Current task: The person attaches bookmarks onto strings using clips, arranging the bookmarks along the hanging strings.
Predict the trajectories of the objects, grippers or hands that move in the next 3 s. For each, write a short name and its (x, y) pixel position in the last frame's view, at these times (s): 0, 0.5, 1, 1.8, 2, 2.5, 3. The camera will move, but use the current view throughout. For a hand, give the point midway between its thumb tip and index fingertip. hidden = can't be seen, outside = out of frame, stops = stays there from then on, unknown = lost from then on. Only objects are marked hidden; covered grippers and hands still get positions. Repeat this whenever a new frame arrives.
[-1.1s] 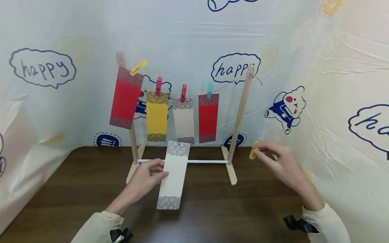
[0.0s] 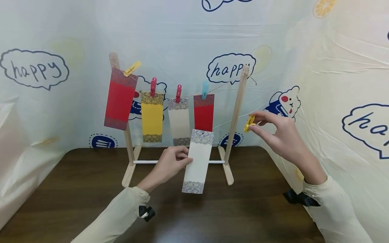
white bookmark with patterned ends: (198, 161) (215, 145) (224, 131) (237, 119) (236, 114) (237, 113) (234, 114)
yellow clothespin: (249, 124) (247, 108) (236, 94) (226, 72) (227, 74) (228, 81) (227, 84)
left hand: (188, 159) (204, 143) (213, 131) (225, 117) (225, 113) (225, 111) (223, 120)
right hand: (245, 123) (242, 105) (232, 90) (218, 68) (219, 69) (219, 75) (218, 79)

